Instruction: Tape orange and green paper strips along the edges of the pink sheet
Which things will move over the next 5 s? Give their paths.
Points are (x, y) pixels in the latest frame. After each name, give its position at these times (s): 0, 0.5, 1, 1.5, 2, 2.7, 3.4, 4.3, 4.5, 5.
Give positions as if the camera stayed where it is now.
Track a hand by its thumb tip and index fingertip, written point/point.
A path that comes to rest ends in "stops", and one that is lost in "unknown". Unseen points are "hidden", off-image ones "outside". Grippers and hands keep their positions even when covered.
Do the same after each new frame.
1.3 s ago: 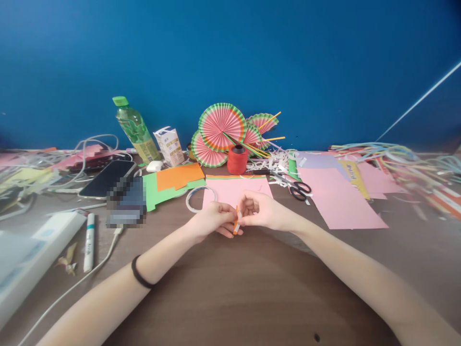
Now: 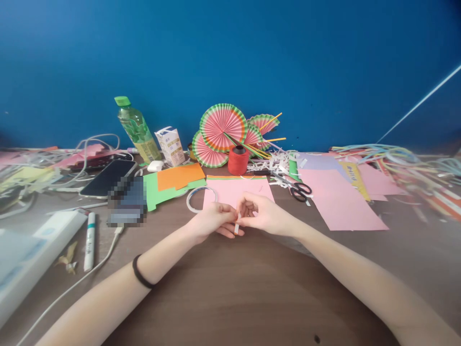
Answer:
short folded orange paper strip with white tape: (237, 225) (237, 226) (238, 223) (239, 218) (239, 218) (241, 218) (240, 216) (215, 226) (206, 228) (202, 225)
left hand: (244, 218)/(239, 222) (244, 216)/(238, 221) (241, 222)/(242, 218) (239, 228)/(242, 216) (240, 228)/(245, 219) (242, 230)/(248, 219) (241, 229)/(246, 220) (213, 227)/(210, 236) (208, 228)/(195, 233) (198, 212)/(200, 212)
right hand: (238, 223)/(240, 214) (238, 223)/(240, 215) (239, 221)/(239, 216) (242, 212)/(240, 213) stops

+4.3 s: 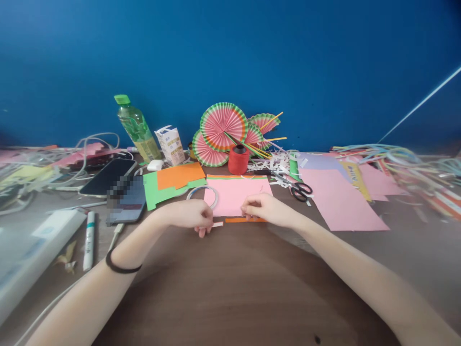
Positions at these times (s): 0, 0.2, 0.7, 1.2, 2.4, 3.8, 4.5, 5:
short folded orange paper strip with white tape: (215, 225) (206, 227) (203, 224) stops
thin roll of white double-sided tape: (202, 198) (202, 198) (203, 198) (218, 189) (224, 193) (216, 193) (204, 197) (204, 199)
left hand: (214, 226)/(210, 235) (208, 227)/(195, 233) (198, 212)/(201, 211) (220, 200)/(221, 199) (232, 202)/(228, 208) (216, 191)/(221, 199) (229, 208)/(227, 214) (232, 216)/(232, 222)
right hand: (242, 210)/(243, 217) (243, 211)/(245, 217) (244, 209)/(246, 216) (242, 206)/(234, 191) (242, 199)/(246, 197) (247, 197)/(257, 198) (242, 210)/(249, 214) (249, 215)/(254, 216)

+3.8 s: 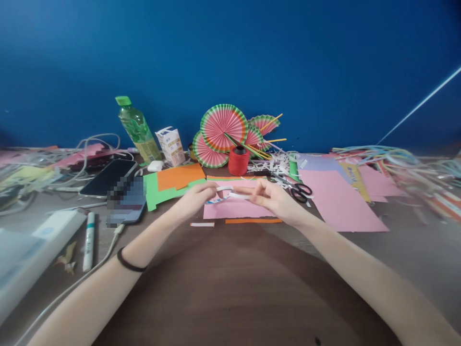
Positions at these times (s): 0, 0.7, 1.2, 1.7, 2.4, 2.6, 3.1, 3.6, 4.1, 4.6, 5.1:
long orange paper strip: (254, 220) (254, 220) (254, 220) (249, 221) (247, 221) (247, 221) (246, 221) (247, 221) (247, 221) (247, 221) (238, 222)
thin roll of white double-sided tape: (217, 194) (204, 198) stops
left hand: (216, 192)/(222, 200) (229, 209)/(228, 215) (232, 217)/(232, 223) (232, 217)/(230, 223) (232, 217)/(229, 222) (233, 215)/(229, 221) (232, 215)/(229, 222) (232, 217)/(229, 221) (227, 216)/(223, 221) (227, 210)/(223, 213) (212, 206)/(211, 210)
right hand: (248, 198)/(258, 199) (242, 212)/(249, 215) (249, 216)/(254, 217) (250, 218)/(256, 222) (251, 219)/(256, 223) (251, 218)/(256, 222) (250, 218)/(255, 223) (250, 218)/(255, 223) (256, 220)/(262, 220) (255, 221)/(261, 219) (248, 216)/(252, 218)

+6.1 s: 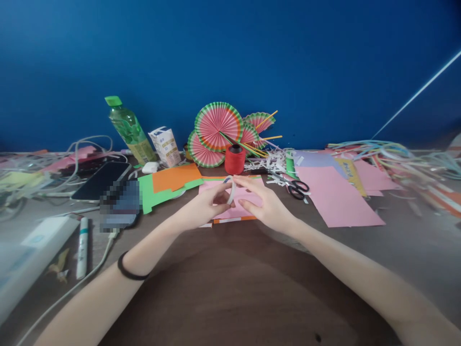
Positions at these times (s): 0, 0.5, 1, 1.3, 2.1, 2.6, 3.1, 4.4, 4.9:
long orange paper strip: (238, 219) (238, 219) (238, 219) (238, 219) (241, 218) (248, 212) (246, 210) (232, 217) (236, 201)
thin roll of white double-sided tape: (227, 190) (227, 190) (227, 192) (225, 192) (208, 197) stops
left hand: (230, 205)/(237, 185) (226, 200)/(235, 196) (231, 197)/(232, 203) (229, 195)/(232, 200) (217, 204)/(219, 201) (239, 219)/(242, 218) (238, 209)/(241, 209) (229, 196)/(233, 193) (230, 199)/(235, 200)
right hand: (243, 201)/(231, 178) (244, 197)/(239, 192) (241, 199)/(242, 201) (243, 199)/(245, 200) (273, 219)/(262, 209) (262, 210)/(258, 197) (257, 213)/(255, 196) (232, 212)/(240, 194) (248, 199)/(245, 187)

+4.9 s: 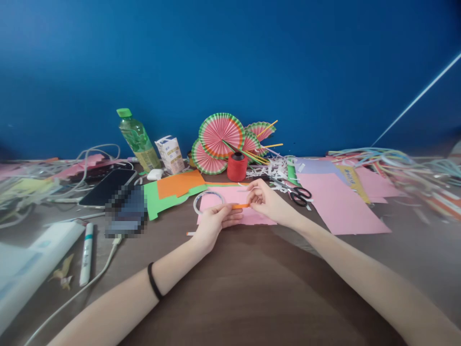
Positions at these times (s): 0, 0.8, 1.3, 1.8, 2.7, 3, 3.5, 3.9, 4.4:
left hand: (234, 205)/(239, 206) (234, 209)/(242, 211) (237, 211)/(245, 214) (237, 212)/(245, 215) (238, 212)/(245, 216) (242, 214)/(246, 215) (237, 212)/(243, 213) (237, 213)/(241, 213) (241, 215)/(241, 216)
right hand: (252, 205)/(248, 193) (240, 209)/(245, 211) (241, 211)/(246, 211) (242, 212)/(246, 212) (242, 212)/(245, 211) (241, 212)/(245, 212) (250, 199)/(250, 203) (246, 211)/(246, 216) (246, 214)/(247, 219)

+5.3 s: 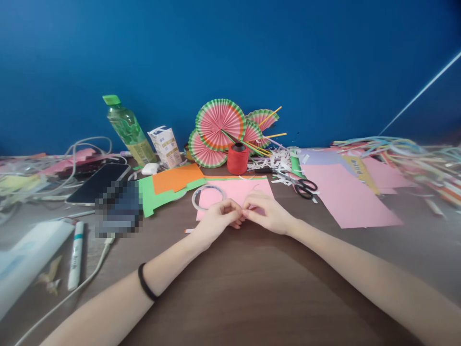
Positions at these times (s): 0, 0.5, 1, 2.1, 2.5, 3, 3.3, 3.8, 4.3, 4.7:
long orange paper strip: (242, 212) (242, 206) (241, 207) (241, 210) (253, 185) (242, 198) (270, 165) (294, 170) (255, 173) (238, 202)
left hand: (245, 213)/(242, 215) (242, 206)/(237, 209) (234, 208)/(238, 209) (233, 211)/(237, 214) (222, 200)/(224, 204) (226, 204)/(229, 208) (226, 205)/(231, 208) (225, 207)/(233, 209) (235, 203)/(237, 199) (236, 202)/(233, 205)
right hand: (243, 212)/(248, 219) (250, 205)/(253, 212) (246, 208)/(244, 213) (246, 210)/(246, 216) (260, 189)/(257, 196) (250, 201)/(244, 205) (277, 170)/(271, 174) (298, 159)/(297, 162) (263, 176)/(260, 180) (248, 204)/(245, 204)

